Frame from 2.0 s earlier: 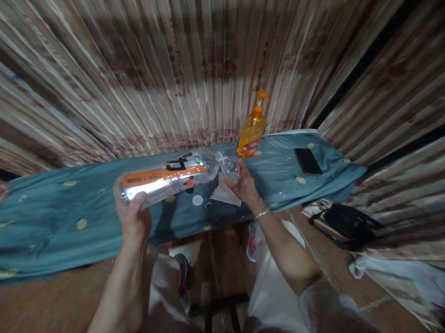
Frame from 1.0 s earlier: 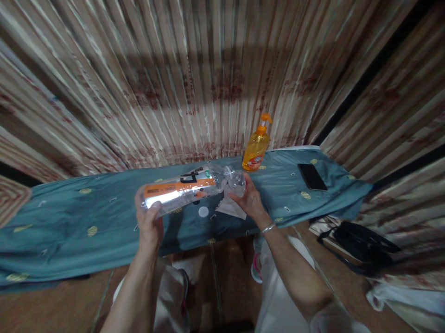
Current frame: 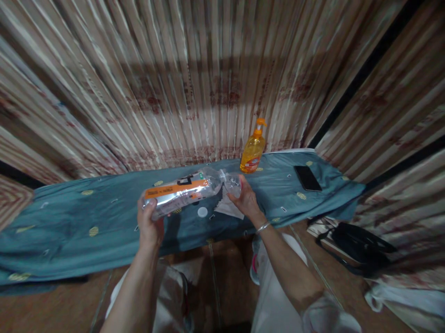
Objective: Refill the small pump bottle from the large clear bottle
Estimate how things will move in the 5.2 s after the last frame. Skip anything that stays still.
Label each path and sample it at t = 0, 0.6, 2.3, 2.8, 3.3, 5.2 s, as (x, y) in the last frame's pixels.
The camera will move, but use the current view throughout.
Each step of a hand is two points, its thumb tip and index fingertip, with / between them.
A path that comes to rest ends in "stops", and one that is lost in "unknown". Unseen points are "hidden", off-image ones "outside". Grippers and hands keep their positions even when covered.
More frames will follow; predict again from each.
left hand: (157, 198)/(155, 194) (156, 197)/(156, 192) (151, 200)/(144, 190) unknown

